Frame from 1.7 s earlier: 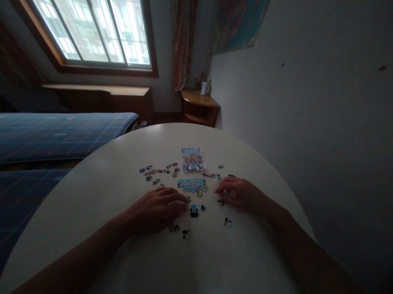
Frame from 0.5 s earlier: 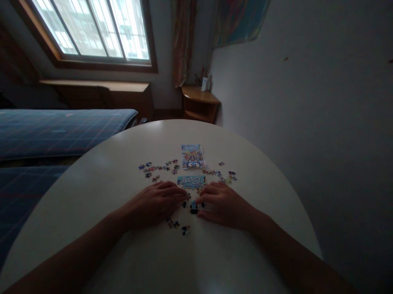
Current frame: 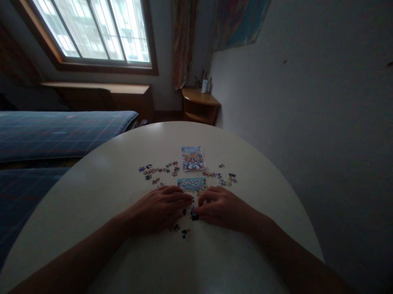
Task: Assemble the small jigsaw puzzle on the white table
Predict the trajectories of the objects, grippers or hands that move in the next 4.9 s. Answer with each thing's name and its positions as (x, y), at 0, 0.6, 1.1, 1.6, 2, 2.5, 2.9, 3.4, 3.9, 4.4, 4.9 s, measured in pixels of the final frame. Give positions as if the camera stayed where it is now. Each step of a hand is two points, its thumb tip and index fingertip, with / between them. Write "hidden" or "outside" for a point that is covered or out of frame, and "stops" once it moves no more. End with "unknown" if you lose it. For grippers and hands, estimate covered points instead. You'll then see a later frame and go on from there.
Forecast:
light blue edge puzzle piece: hidden hidden hidden (170, 193) (173, 192) (176, 191) (179, 195) (175, 196) (177, 194) (170, 193) (174, 193)
left hand: (180, 213)/(194, 203) (180, 211)/(195, 203) (170, 213)/(177, 205) (168, 205)/(172, 202) (172, 208)/(175, 205) (175, 206)/(175, 204) (178, 201)/(182, 199) (170, 201)/(176, 201) (174, 199)/(178, 198) (165, 195)/(169, 188) (169, 192)/(172, 193)
right hand: (199, 217)/(195, 214) (202, 215)/(200, 212) (226, 198)/(223, 195) (225, 196)/(224, 197) (224, 196)/(221, 195) (223, 195)/(220, 193) (221, 195)/(218, 193) (195, 212)/(190, 205) (185, 194)/(180, 190) (184, 206)/(180, 205) (184, 205)/(180, 203)

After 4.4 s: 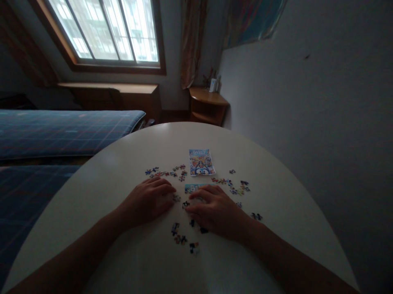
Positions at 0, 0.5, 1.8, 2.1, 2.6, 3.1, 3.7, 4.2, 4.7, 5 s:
light blue edge puzzle piece: (177, 198) (180, 199) (183, 197) (187, 195) stops
left hand: (172, 201)/(175, 194) (175, 198)/(179, 199) (180, 197)/(181, 195) (185, 194)/(187, 194) (187, 197)/(186, 199) (186, 201)/(188, 201) (181, 215)/(180, 211) (185, 210)/(184, 207) (170, 193)/(169, 190) (167, 189)/(167, 180)
right hand: (192, 214)/(187, 213) (191, 214)/(187, 211) (188, 198)/(185, 195) (192, 195)/(190, 189) (195, 199)/(190, 195) (195, 204)/(192, 201) (198, 203)/(196, 204) (195, 207)/(195, 209) (192, 213)/(190, 211) (192, 212)/(191, 213)

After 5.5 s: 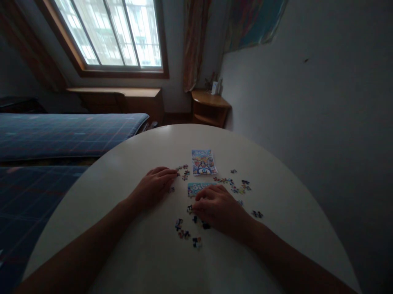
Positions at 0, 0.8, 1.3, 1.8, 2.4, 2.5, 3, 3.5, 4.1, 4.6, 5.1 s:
dark blue and white puzzle piece: (179, 224) (179, 224) (179, 224) (180, 226) (180, 222) (180, 221) (180, 218) (186, 226) (190, 230) stops
left hand: (174, 180)/(181, 176) (171, 190)/(173, 191) (178, 226)/(181, 216) (179, 227)/(181, 223) (181, 222)/(181, 218) (180, 222)/(180, 219) (178, 220)/(183, 216) (184, 227)/(182, 223) (188, 233)/(185, 228) (185, 234)/(185, 233) (186, 230)/(186, 233)
right hand: (195, 210)/(195, 211) (194, 211)/(194, 211) (191, 241)/(187, 232) (196, 247)/(192, 242) (195, 254)/(194, 245) (196, 254)/(194, 247) (198, 257)/(198, 251) (199, 259)/(198, 252) (199, 260)/(197, 254) (205, 230)/(198, 223) (201, 236)/(194, 231)

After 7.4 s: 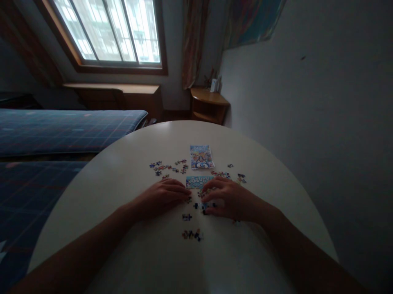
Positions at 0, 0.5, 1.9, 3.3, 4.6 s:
yellow puzzle piece: (238, 183) (238, 183) (238, 183) (240, 181) (201, 183)
left hand: (184, 201)/(194, 199) (183, 200)/(194, 197) (164, 170)/(165, 164) (172, 179)/(175, 170) (184, 196)/(195, 192)
right hand: (207, 211)/(203, 204) (217, 194)/(212, 191) (243, 178)/(238, 177) (241, 187)/(237, 182) (201, 187)/(199, 184)

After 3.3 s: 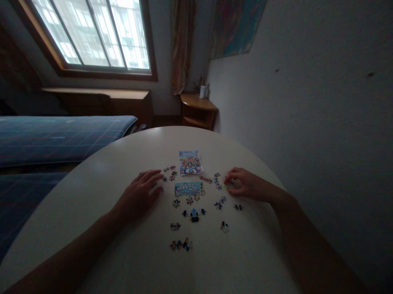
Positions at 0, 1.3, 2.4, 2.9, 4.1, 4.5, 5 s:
yellow puzzle piece: (227, 185) (190, 190) (184, 197) (184, 197) (187, 197) stops
left hand: (160, 187)/(163, 177) (173, 204)/(183, 198) (174, 206)/(183, 199) (176, 207)/(184, 200) (177, 207)/(185, 200) (177, 207)/(185, 198) (178, 207)/(186, 196)
right hand: (229, 191)/(225, 186) (189, 194)/(188, 190) (185, 199)/(187, 197) (187, 199)/(186, 196) (191, 205)/(191, 201) (192, 204)/(191, 203) (195, 212)/(192, 193)

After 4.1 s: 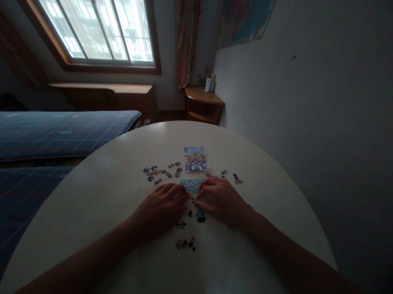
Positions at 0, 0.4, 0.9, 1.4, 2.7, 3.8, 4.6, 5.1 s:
orange patterned puzzle piece: hidden hidden hidden (209, 175) (209, 175) (209, 175) (188, 187) (189, 188)
left hand: (182, 205)/(190, 197) (183, 205)/(190, 195) (184, 204)/(192, 194) (183, 206)/(192, 195) (153, 174)/(153, 172) (182, 201)/(190, 197) (186, 193)/(188, 189) (184, 195)/(190, 188)
right hand: (197, 203)/(197, 199) (197, 203)/(197, 201) (201, 211)/(197, 190) (233, 172)/(230, 167) (240, 177)/(237, 176) (212, 178)/(211, 177) (188, 192)/(188, 186) (190, 194)/(187, 185)

